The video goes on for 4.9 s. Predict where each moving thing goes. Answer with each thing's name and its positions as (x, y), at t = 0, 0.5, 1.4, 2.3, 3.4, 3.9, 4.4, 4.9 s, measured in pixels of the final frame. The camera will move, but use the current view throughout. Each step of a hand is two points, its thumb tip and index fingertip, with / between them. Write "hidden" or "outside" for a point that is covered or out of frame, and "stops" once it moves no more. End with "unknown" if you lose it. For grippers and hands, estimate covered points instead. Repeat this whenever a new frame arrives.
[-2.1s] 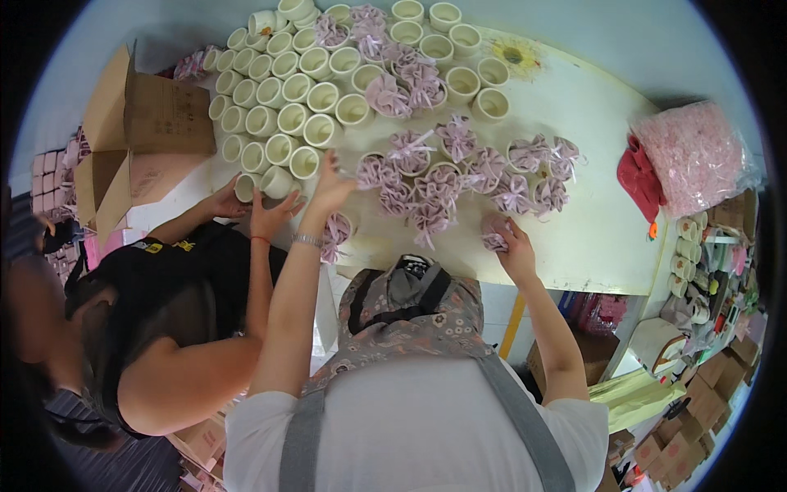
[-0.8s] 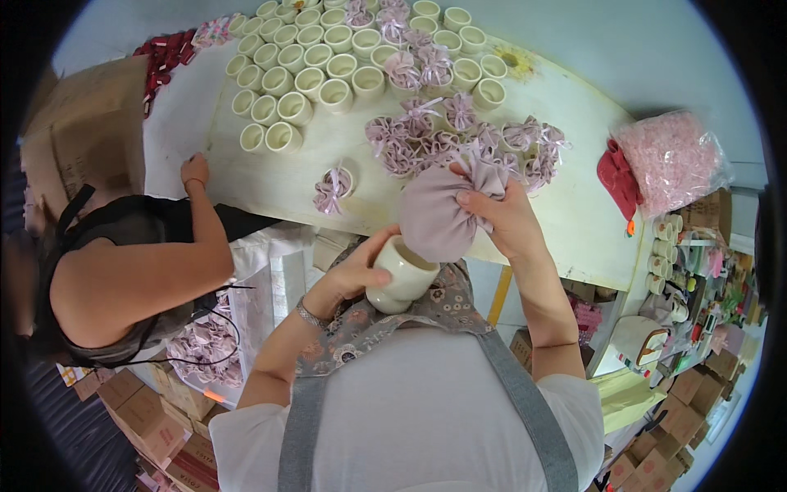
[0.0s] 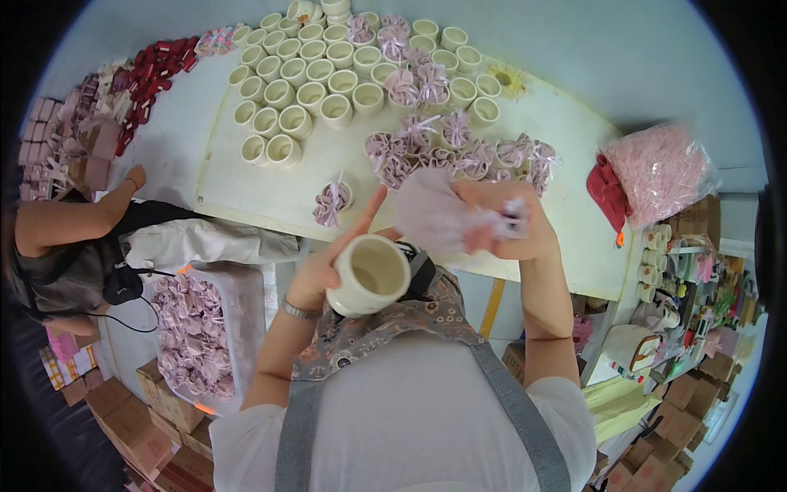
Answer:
cream ceramic cup: (368, 274) (417, 246) (407, 226) (397, 242) (386, 246) hidden hidden hidden
lilac drawstring pouch: (445, 214) (458, 209) (440, 181) (417, 212) (398, 216) (395, 230) (398, 237) (391, 231)
left hand: (353, 286)/(396, 201) (429, 280)/(427, 196) (422, 257)/(398, 184) (414, 265)/(403, 202) (407, 259)/(381, 212) (409, 263)/(384, 197) (411, 269)/(398, 216) (405, 268)/(395, 219)
right hand: (467, 244)/(458, 231) (465, 225)/(477, 140) (436, 169)/(431, 144) (404, 223)/(401, 198) (392, 228)/(390, 201) (404, 246)/(388, 217) (413, 246)/(413, 235) (412, 244)/(406, 231)

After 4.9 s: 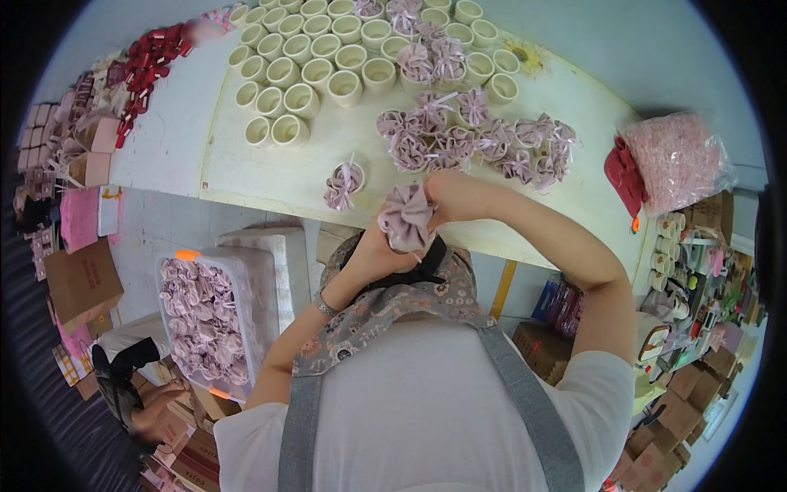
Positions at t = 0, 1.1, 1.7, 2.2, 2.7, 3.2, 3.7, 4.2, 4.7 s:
cream ceramic cup: hidden (384, 231) (363, 139) (365, 115) hidden hidden hidden hidden hidden
lilac drawstring pouch: (408, 218) (386, 211) (361, 129) (369, 120) hidden hidden hidden hidden hidden
cream cup with lilac pouch: (344, 183) (344, 183) (344, 183) (346, 181) (376, 149) hidden hidden hidden hidden
left hand: (423, 256)/(412, 204) (393, 241)/(358, 166) (369, 143)/(355, 102) (321, 171)/(335, 175) (377, 134)/(379, 129) (247, 272)/(235, 275) (265, 298)/(249, 285) (268, 296)/(252, 287) (275, 299)/(256, 291)
right hand: (430, 230)/(423, 216) (406, 211)/(389, 189) (450, 198)/(447, 172) (387, 185)/(370, 155) (406, 143)/(369, 115) (414, 125)/(388, 107) (282, 211)/(270, 209) (279, 233)/(273, 234) (249, 292)/(239, 282)

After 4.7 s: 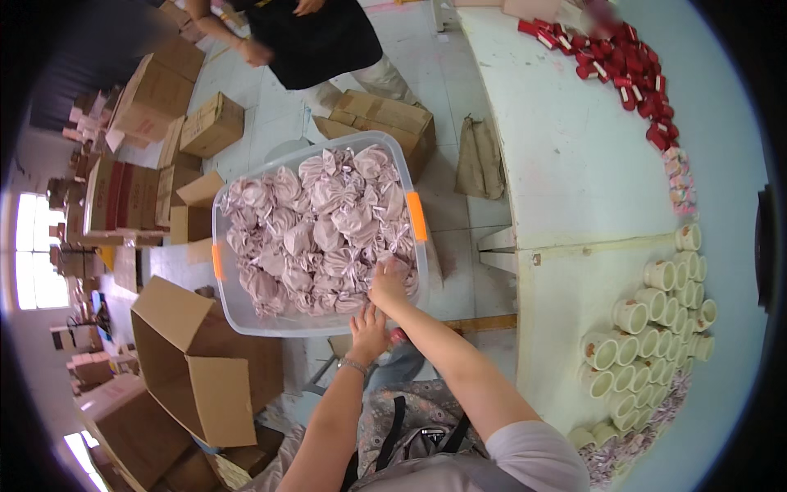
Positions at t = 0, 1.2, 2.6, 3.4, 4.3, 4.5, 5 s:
cream ceramic cup: (599, 351) (599, 351) (599, 351) (604, 418) (542, 475) (538, 473) (531, 474)
lilac drawstring pouch: hidden (520, 365) (545, 433) (605, 451) (559, 459) (564, 465) (522, 465)
lilac drawstring pouch: hidden (512, 379) (563, 402) stops
left hand: (383, 336)/(381, 307) (386, 328)/(388, 293) (568, 416)/(557, 420) (585, 434)/(609, 392) (529, 484)/(561, 438) (528, 480)/(556, 443) (518, 456)/(543, 439)
right hand: (372, 287)/(378, 266) (524, 367)/(530, 351) (560, 430)/(564, 411) (612, 456)/(615, 445) (570, 457)/(577, 440) (563, 477)/(573, 457) (533, 475)/(554, 450)

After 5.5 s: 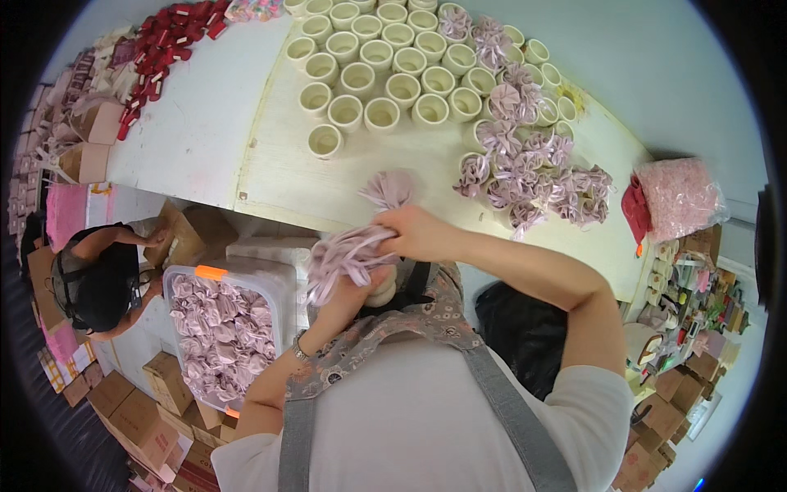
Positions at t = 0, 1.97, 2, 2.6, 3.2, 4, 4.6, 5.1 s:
cream ceramic cup: (380, 288) (437, 184) (439, 183) hidden hidden hidden hidden hidden
lilac drawstring pouch: (348, 258) (439, 190) (442, 191) hidden hidden hidden hidden hidden
bunch of three cream cups: hidden (541, 89) (541, 89) (541, 89) (541, 89) (535, 93) (409, 128) (272, 169)
pair of cream cups: hidden (552, 123) (552, 123) (552, 123) (552, 123) (571, 125) (549, 170) (425, 166)
cluster of cream cups with lilac pouches: (539, 181) (521, 186) (523, 187) (541, 190) (580, 177) (573, 171) stops
left hand: (391, 278)/(373, 243) (429, 198)/(447, 158) (431, 201)/(450, 162) (504, 220)/(516, 194) (556, 191)/(565, 171) (544, 99)/(543, 97) (416, 135)/(429, 122) (276, 169)/(279, 165)
right hand: (383, 252)/(371, 238) (487, 226)/(524, 220) (490, 225)/(525, 218) (533, 215)/(552, 207) (565, 177)/(590, 188) (566, 115)/(570, 118) (566, 162)/(557, 146) (418, 159)/(423, 159)

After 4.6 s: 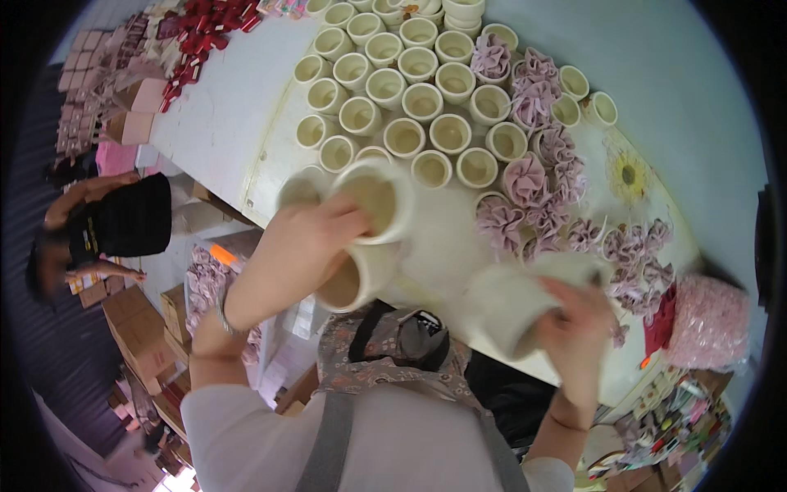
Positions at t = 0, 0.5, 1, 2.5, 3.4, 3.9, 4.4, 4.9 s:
bunch of three cream cups: (348, 225) (280, 184) (287, 136) hidden hidden hidden hidden hidden
pair of cream cups: (535, 295) (426, 220) (401, 208) stops
pair of cream cups: (568, 96) (568, 96) (568, 96) hidden (577, 100) (344, 149) (272, 183) (268, 149)
cream ceramic cup: (600, 109) (600, 109) (600, 109) (600, 109) (603, 106) (532, 242) (473, 217) (472, 216)
cluster of cream cups with lilac pouches: (609, 252) (609, 252) (609, 252) (609, 247) (633, 224) stops
cream cup with lilac pouch: (540, 319) (540, 319) (540, 319) (540, 319) (540, 319) (540, 319) (540, 319) (610, 307)
left hand: (344, 241)/(362, 229) (281, 187)/(284, 185) (293, 142)/(294, 121) (559, 243)/(548, 213) (580, 105)/(580, 106) (307, 162)/(325, 134) (273, 187)/(269, 176) (377, 211)/(378, 173)
right hand: (550, 302)/(549, 279) (414, 217)/(421, 216) (398, 205)/(406, 190) (580, 258)/(600, 258) (604, 125)/(604, 124) (520, 271)/(526, 268) (471, 247)/(484, 231) (588, 304)/(607, 313)

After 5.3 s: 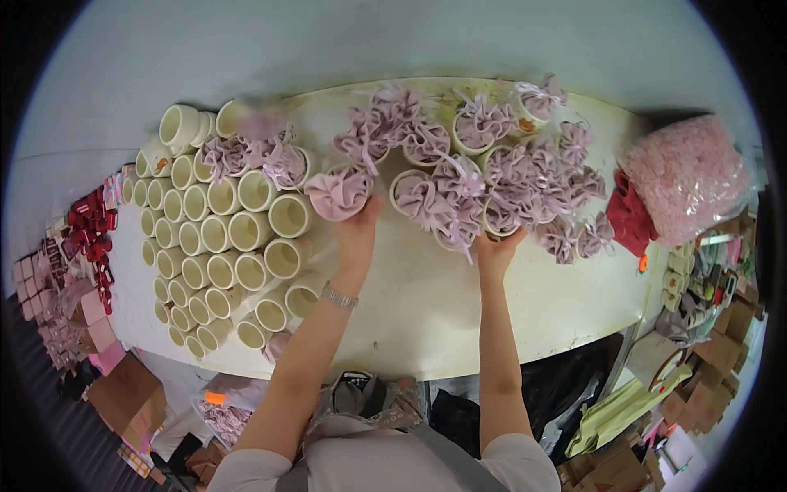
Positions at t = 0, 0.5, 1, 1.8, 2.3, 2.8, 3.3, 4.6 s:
lilac drawstring pouch: (277, 348) (277, 348) (277, 348) (277, 348) (276, 381) (307, 377) (360, 290) (241, 425)
cream ceramic cup: (304, 299) (304, 299) (304, 299) (304, 299) (304, 299) (304, 299) (304, 299) (270, 452)
cluster of cream cups with lilac pouches: (492, 166) (468, 138) (441, 128) (436, 118) stops
cream cup with pink pouch: (338, 193) (322, 135) (333, 132) (298, 113) stops
left hand: (374, 198)/(362, 188) (355, 177)/(338, 175) (340, 149)/(297, 150) (307, 387)/(304, 377) (266, 387)/(262, 363) (299, 392)/(290, 373) (321, 304)/(293, 281) (293, 462)/(260, 424)
right hand: (476, 221)/(515, 210) (468, 155)/(513, 158) (395, 211)/(464, 197) (350, 283)/(369, 257) (270, 367)/(258, 348) (291, 373)/(301, 353) (337, 296)/(352, 282) (231, 437)/(228, 421)

